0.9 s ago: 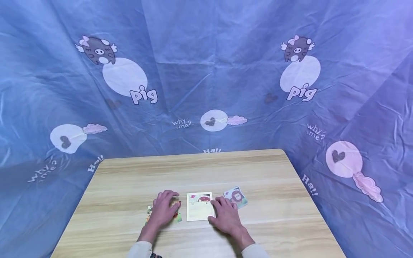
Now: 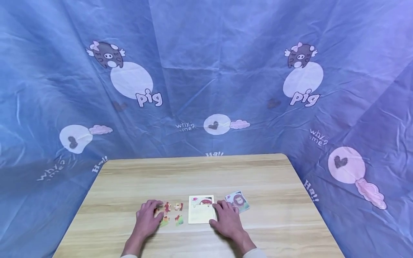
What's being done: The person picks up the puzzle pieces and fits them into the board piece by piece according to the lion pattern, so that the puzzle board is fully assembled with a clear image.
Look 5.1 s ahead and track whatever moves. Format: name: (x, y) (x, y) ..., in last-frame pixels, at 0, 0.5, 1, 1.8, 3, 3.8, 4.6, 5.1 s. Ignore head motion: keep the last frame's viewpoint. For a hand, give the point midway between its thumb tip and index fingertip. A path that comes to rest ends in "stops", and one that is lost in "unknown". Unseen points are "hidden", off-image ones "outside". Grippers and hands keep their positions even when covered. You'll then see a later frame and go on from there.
green and orange lion-back puzzle piece: (154, 209) (154, 209) (153, 210) (153, 207) (171, 208) (180, 208) (189, 209) (196, 210)
left hand: (165, 210) (159, 211) (154, 212) (152, 209) (170, 208) (180, 207) (189, 208) (196, 209)

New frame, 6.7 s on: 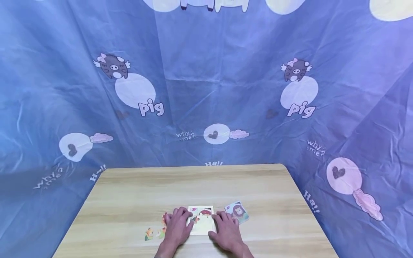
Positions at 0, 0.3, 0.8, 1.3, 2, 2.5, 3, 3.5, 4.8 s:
red lion-mane puzzle piece: (164, 217) (164, 217) (164, 217) (164, 217) (164, 217) (164, 216) (163, 218) (163, 217) (194, 218)
left hand: (196, 221) (190, 221) (165, 228) (160, 230) (168, 219) (167, 220) (167, 222) (165, 220) (196, 218)

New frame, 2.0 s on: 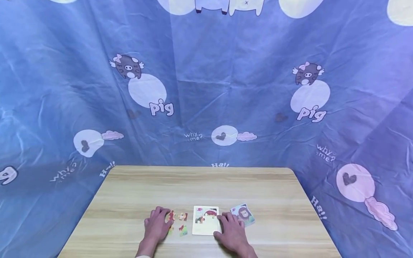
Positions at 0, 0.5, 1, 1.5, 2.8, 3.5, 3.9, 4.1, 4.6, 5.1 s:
red lion-mane puzzle piece: (172, 216) (171, 215) (170, 216) (169, 216) (200, 218) (206, 218) stops
left hand: (174, 218) (174, 219) (173, 221) (171, 219) (202, 218) (209, 218) stops

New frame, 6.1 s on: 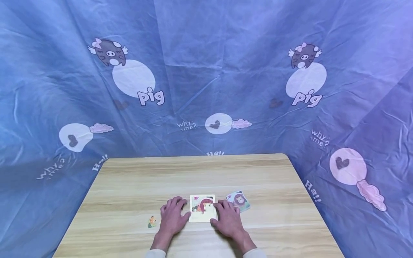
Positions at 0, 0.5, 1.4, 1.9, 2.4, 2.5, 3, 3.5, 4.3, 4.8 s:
lion-face puzzle piece: hidden (180, 206) (180, 206) (180, 207) (186, 206) (190, 207) (200, 210) (207, 209) stops
left hand: (192, 209) (185, 208) (182, 208) (182, 209) (188, 208) (191, 209) (201, 212) (208, 210) (211, 207) (211, 208)

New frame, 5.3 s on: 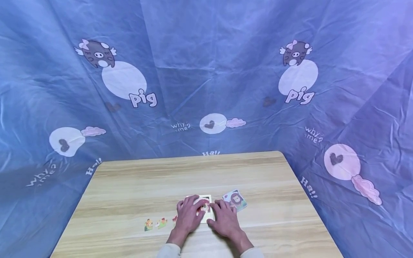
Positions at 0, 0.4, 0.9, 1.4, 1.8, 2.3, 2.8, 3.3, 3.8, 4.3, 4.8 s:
left hand: (209, 209) (208, 208) (202, 208) (188, 212) (181, 216) (166, 219) (154, 225) (150, 225) stops

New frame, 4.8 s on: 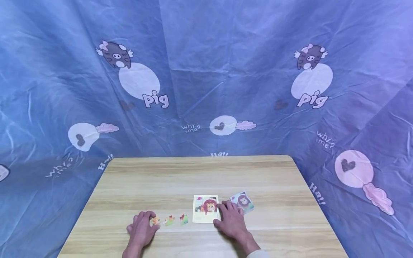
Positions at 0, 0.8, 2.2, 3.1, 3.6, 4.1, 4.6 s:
orange and green corner puzzle piece: (155, 221) (156, 215) (189, 215) (199, 211) (200, 213) (201, 216) (201, 216)
left hand: (159, 224) (161, 217) (193, 217) (204, 214) (202, 215) (204, 218) (205, 218)

